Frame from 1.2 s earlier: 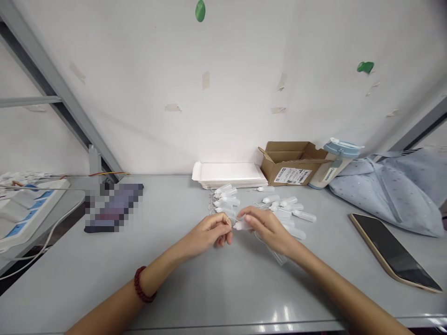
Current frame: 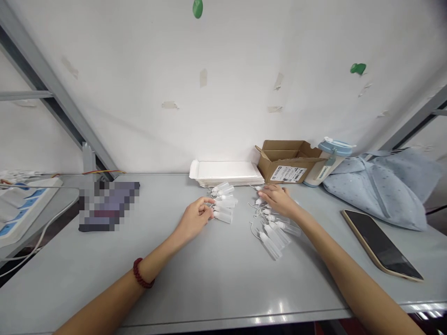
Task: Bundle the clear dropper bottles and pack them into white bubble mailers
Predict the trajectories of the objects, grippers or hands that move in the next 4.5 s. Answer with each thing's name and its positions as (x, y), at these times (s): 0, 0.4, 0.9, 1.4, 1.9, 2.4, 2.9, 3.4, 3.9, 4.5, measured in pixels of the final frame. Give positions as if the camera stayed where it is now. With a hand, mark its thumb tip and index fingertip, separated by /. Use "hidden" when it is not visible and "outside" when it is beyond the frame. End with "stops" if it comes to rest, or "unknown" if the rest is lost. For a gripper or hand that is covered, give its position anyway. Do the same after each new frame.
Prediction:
clear dropper bottle with white cap: (264, 189) (259, 190) (243, 212) (245, 213) (247, 210) (246, 213) (247, 213) (243, 215) (242, 216) (240, 219)
left hand: (214, 209)/(216, 205) (216, 209)/(218, 204) (221, 210)/(223, 205) (222, 215)/(226, 217) (225, 218)/(226, 223) stops
right hand: (261, 192)/(259, 199) (259, 197)/(253, 195) (242, 215)/(239, 214) (241, 217)/(239, 211) (245, 208)/(242, 209) (243, 209)/(240, 213) (242, 209)/(240, 214) (241, 211)/(239, 217) (237, 218)/(238, 217) (237, 217)/(254, 241)

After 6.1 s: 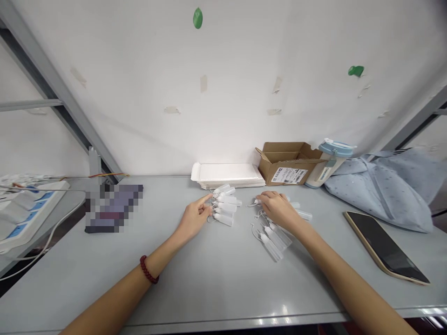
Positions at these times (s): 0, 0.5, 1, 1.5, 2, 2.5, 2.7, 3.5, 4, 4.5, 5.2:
clear dropper bottle with white cap: (263, 200) (264, 193) (249, 206) (248, 213) (247, 219) (248, 221) (247, 223) (246, 229) (244, 222) (239, 210) (237, 216)
left hand: (213, 208)/(213, 194) (212, 205)/(212, 198) (225, 214)/(227, 209) (229, 219)/(232, 224) (230, 220)/(234, 226) (230, 222)/(235, 229) (231, 224)/(235, 231) (235, 230)/(233, 240) (230, 221)/(229, 234) (221, 210)/(222, 217) (221, 212)/(219, 224)
right hand: (265, 202)/(257, 201) (264, 198)/(257, 193) (249, 205)/(240, 209) (247, 208)/(244, 219) (245, 211)/(249, 227) (244, 212)/(250, 229) (242, 214)/(250, 231) (240, 220)/(248, 235) (239, 217)/(238, 225) (245, 211)/(239, 209) (242, 221)/(238, 214)

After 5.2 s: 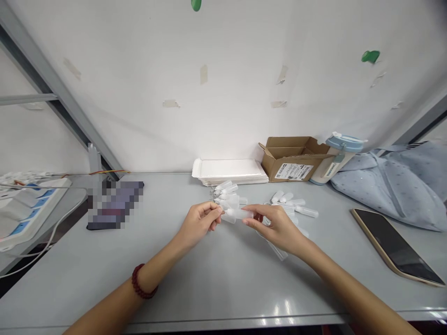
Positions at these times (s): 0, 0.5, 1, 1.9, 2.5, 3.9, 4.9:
clear dropper bottle with white cap: (240, 214) (230, 213) (230, 213) (230, 213) hidden hidden hidden
clear dropper bottle with white cap: (276, 248) (276, 248) (275, 247) (274, 248) (258, 236) (246, 242) (244, 232)
left hand: (223, 210)/(221, 222) (217, 204)/(216, 214) (214, 207)/(216, 205) (211, 203)/(212, 203) (230, 217)/(234, 217) (233, 224)/(229, 238) (229, 218)/(224, 233)
right hand: (245, 219)/(241, 212) (260, 235)/(285, 240) (269, 243)/(289, 247) (268, 245)/(291, 248) (254, 232)/(266, 240) (241, 242)/(248, 243) (239, 234)/(240, 228)

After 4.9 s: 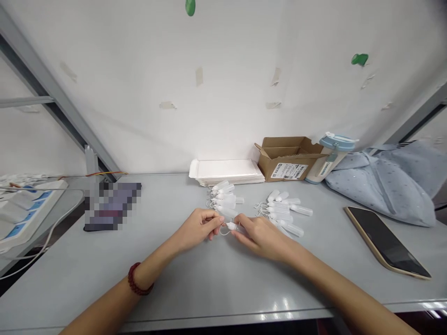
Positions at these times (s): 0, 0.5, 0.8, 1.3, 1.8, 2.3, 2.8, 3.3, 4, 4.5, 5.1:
clear dropper bottle with white cap: (240, 230) (240, 229) (240, 230) (240, 233) (239, 231) (228, 212) (228, 212) (228, 212) hidden hidden hidden
clear dropper bottle with white cap: hidden hidden hidden hidden hidden (276, 236) (275, 235) (269, 237) (252, 240) stops
left hand: (225, 217)/(220, 232) (225, 221)/(221, 233) (227, 225)/(222, 236) (226, 228)/(222, 238) (226, 227)/(222, 237) (210, 194)/(207, 203) (211, 197)/(210, 191) (213, 199)/(214, 195) (228, 215)/(232, 215) (231, 222)/(233, 230) (230, 223)/(234, 229)
right hand: (235, 232)/(236, 227) (235, 231)/(236, 226) (235, 234)/(236, 229) (234, 236)/(237, 233) (233, 236)/(234, 227) (261, 219)/(270, 220) (273, 233)/(289, 236) (267, 235)/(275, 235) (246, 231)/(260, 235) (246, 231)/(255, 241) (247, 231)/(256, 241)

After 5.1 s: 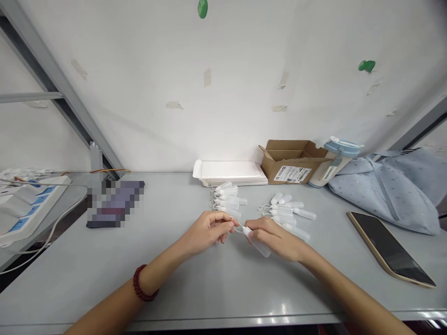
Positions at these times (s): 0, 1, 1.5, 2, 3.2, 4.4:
left hand: (234, 224)/(238, 230) (239, 229)/(237, 243) (236, 230)/(238, 243) (232, 232)/(237, 240) (233, 238)/(232, 251) (234, 229)/(242, 227)

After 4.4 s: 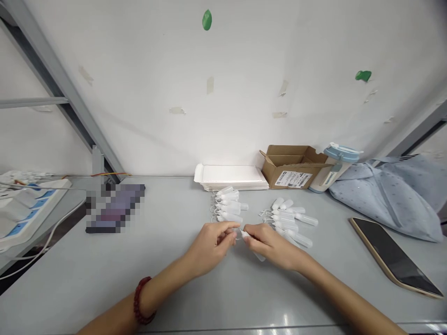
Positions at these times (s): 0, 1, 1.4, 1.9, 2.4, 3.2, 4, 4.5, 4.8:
clear dropper bottle with white cap: (254, 247) (233, 209) (232, 211) (232, 211) hidden hidden hidden hidden hidden
left hand: (235, 235)/(243, 233) (219, 206)/(217, 214) (217, 207)/(219, 200) (212, 203)/(215, 205) (211, 205)/(215, 208) stops
right hand: (244, 238)/(257, 246) (248, 219)/(244, 213) (250, 219)/(241, 213) (279, 209)/(274, 211) (284, 205)/(276, 205) (282, 205)/(270, 203) (280, 208)/(267, 203) (277, 205)/(265, 202) (277, 205)/(265, 204)

